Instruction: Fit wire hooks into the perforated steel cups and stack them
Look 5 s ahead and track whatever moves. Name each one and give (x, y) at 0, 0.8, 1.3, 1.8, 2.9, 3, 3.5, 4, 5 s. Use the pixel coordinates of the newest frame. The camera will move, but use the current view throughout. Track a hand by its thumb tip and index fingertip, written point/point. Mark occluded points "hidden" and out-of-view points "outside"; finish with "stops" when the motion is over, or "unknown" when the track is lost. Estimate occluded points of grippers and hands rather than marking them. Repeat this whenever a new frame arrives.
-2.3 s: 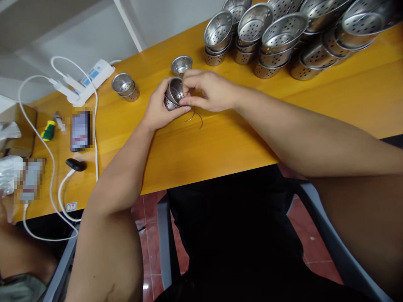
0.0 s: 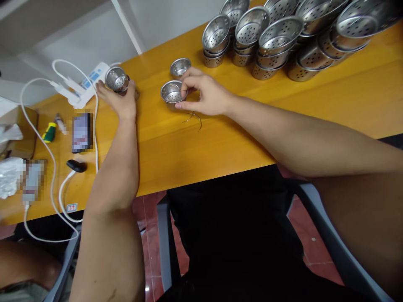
perforated steel cup: (173, 93) (174, 93) (173, 91) (125, 69) (110, 73) stops
perforated steel cup: (181, 68) (181, 68) (181, 68) (181, 68) (181, 68) (187, 65) (172, 84) (175, 96) (171, 93)
left hand: (185, 82)/(161, 60) (183, 108)/(174, 83) (183, 112)/(173, 81) (177, 93)/(158, 63) (167, 93)/(153, 65) (173, 98)/(162, 72) (186, 109)/(172, 71) (184, 115)/(176, 85) (184, 106)/(174, 82)
right hand: (172, 109)/(181, 100) (173, 105)/(181, 98) (171, 102)/(185, 96) (179, 113)/(190, 105) (183, 90)/(177, 71) (184, 90)/(180, 78) (170, 102)/(177, 105) (182, 108)/(181, 109) (174, 105)/(182, 100)

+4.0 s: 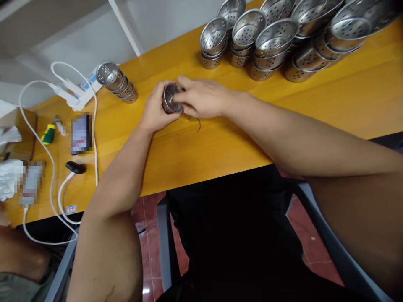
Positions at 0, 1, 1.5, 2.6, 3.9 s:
perforated steel cup: (173, 98) (169, 95) (169, 95) (153, 89) (153, 91)
perforated steel cup: (214, 35) (214, 35) (214, 35) hidden (173, 93)
left hand: (182, 116)/(174, 86) (183, 108)/(172, 84) (184, 112)/(173, 85) (167, 94)/(144, 66) (180, 110)/(175, 78)
right hand: (180, 109)/(180, 110) (172, 107)/(181, 102) (171, 109)/(183, 102) unknown

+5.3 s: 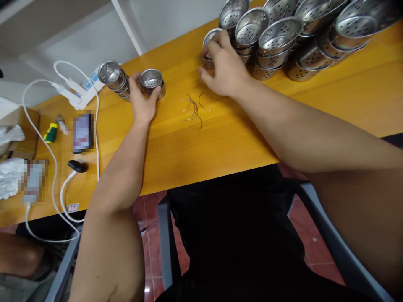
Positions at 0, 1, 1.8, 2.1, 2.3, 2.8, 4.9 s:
perforated steel cup: (212, 41) (168, 82) (176, 94) (177, 95) (176, 95) (168, 86) (147, 73)
perforated steel cup: (208, 60) (164, 97) (171, 105) (170, 107) (169, 107) (168, 100) (171, 93)
left hand: (154, 84)/(149, 78) (176, 98)/(166, 75) (175, 98)/(172, 90) (175, 99)/(173, 94) (172, 96)/(172, 93) (168, 93)/(165, 82) (152, 88)/(150, 77)
right hand: (198, 75)/(197, 59) (170, 104)/(174, 102) (179, 101)/(186, 96) (177, 106)/(189, 99) (177, 101)/(188, 96) (178, 91)/(195, 93) (175, 109)/(177, 105)

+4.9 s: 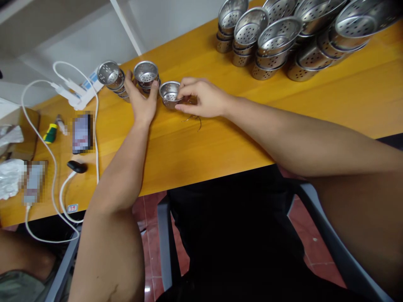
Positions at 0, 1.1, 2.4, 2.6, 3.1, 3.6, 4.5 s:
perforated steel cup: hidden hidden hidden (156, 91) (156, 91) (157, 92) (181, 102)
perforated steel cup: (150, 86) (150, 86) (150, 86) (150, 86) (150, 86) (151, 88) (177, 95)
perforated steel cup: (146, 74) (149, 76) (149, 76) (149, 76) (149, 76) (148, 80) (170, 86)
perforated steel cup: (170, 94) (171, 91) (143, 70) (133, 67) (141, 68) (145, 68) (169, 73)
left hand: (151, 89)/(149, 77) (180, 109)/(170, 81) (157, 89)/(125, 59) (139, 90)/(114, 62) (143, 90)/(130, 65) (155, 89)/(156, 84) (176, 98)/(170, 77)
right hand: (174, 110)/(177, 105) (179, 113)/(179, 106) (178, 102)/(189, 100) (178, 104)/(188, 103) (175, 107)/(186, 105) (178, 104)/(185, 102) (166, 95)/(168, 98)

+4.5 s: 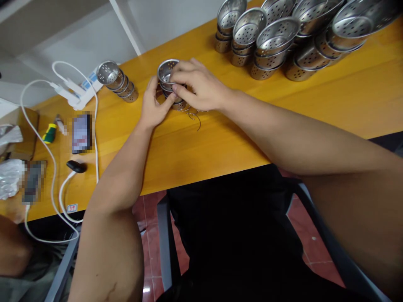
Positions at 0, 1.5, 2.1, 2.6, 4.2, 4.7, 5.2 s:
perforated steel cup: (179, 102) (172, 88) (174, 88) (174, 88) (152, 83) stops
perforated steel cup: (174, 96) (169, 81) (171, 82) (171, 82) (150, 77) stops
perforated steel cup: (169, 86) (166, 73) (169, 74) (169, 74) (147, 70) stops
perforated steel cup: (168, 73) (162, 60) (166, 60) (166, 60) (143, 58) stops
perforated steel cup: (249, 27) (249, 27) (249, 27) (249, 27) (235, 32) (229, 19) (166, 87)
perforated steel cup: (242, 49) (242, 49) (242, 49) (242, 49) hidden (221, 45) (180, 88)
perforated steel cup: (239, 60) (239, 60) (239, 60) (239, 60) (225, 63) (223, 60) (223, 60)
left hand: (175, 98)/(169, 78) (170, 91)/(153, 66) (170, 94)/(158, 68) (172, 95)/(169, 94) (173, 102)/(172, 96) (173, 101)/(173, 96) unknown
right hand: (164, 95)/(167, 98) (175, 102)/(160, 63) (174, 101)/(160, 62) (174, 101)/(165, 75) (232, 60)/(233, 45) (229, 50)/(216, 40) (162, 103)/(172, 99)

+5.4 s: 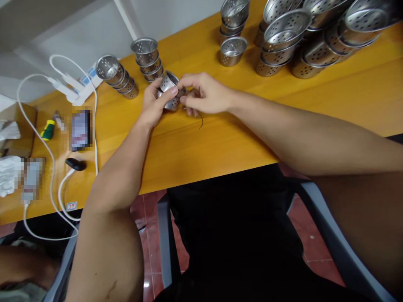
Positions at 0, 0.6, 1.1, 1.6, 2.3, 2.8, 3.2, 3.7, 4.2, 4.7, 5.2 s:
perforated steel cup: (169, 84) (176, 89) (176, 87) (169, 80) (184, 63) (180, 65) stops
perforated steel cup: (167, 100) (170, 106) (170, 104) (167, 97) (170, 89) (170, 91) (170, 90) (173, 88) (167, 86) (177, 65) (187, 44)
left hand: (173, 91)/(173, 85) (172, 94)/(174, 89) (167, 90)/(172, 85) (164, 88)/(166, 73) (180, 105)/(166, 79) (176, 96)/(167, 89) (172, 86)/(173, 87) (170, 89)/(173, 85) (168, 90)/(163, 80) (175, 92)/(166, 69) (174, 95)/(168, 77)
right hand: (174, 102)/(176, 98) (172, 95)/(188, 96) (181, 78)/(192, 86) (174, 94)/(179, 86) (181, 86)/(183, 74) (179, 107)/(177, 106) (174, 98)/(183, 99) (176, 76)/(185, 86) (177, 108)/(184, 101) (183, 77)/(183, 75) (186, 69)/(187, 52)

